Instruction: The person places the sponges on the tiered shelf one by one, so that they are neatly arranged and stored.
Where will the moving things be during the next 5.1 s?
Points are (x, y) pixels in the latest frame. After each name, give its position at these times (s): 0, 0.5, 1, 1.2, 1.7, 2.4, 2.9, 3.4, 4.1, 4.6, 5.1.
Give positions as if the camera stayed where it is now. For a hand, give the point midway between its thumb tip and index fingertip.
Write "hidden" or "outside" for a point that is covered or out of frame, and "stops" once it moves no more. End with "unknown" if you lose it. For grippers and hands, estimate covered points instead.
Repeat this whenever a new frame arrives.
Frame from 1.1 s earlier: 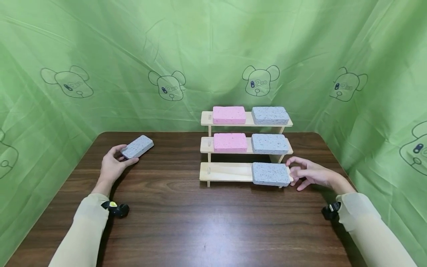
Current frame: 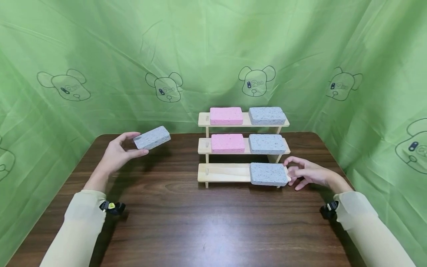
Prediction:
blue-gray speckled sponge: (152, 138) (166, 139) (173, 144) (175, 146) (184, 154) (210, 169) (222, 171) (228, 172) stops
left hand: (141, 143) (152, 143) (158, 148) (161, 150) (170, 157) (197, 172) (211, 175) (217, 176) stops

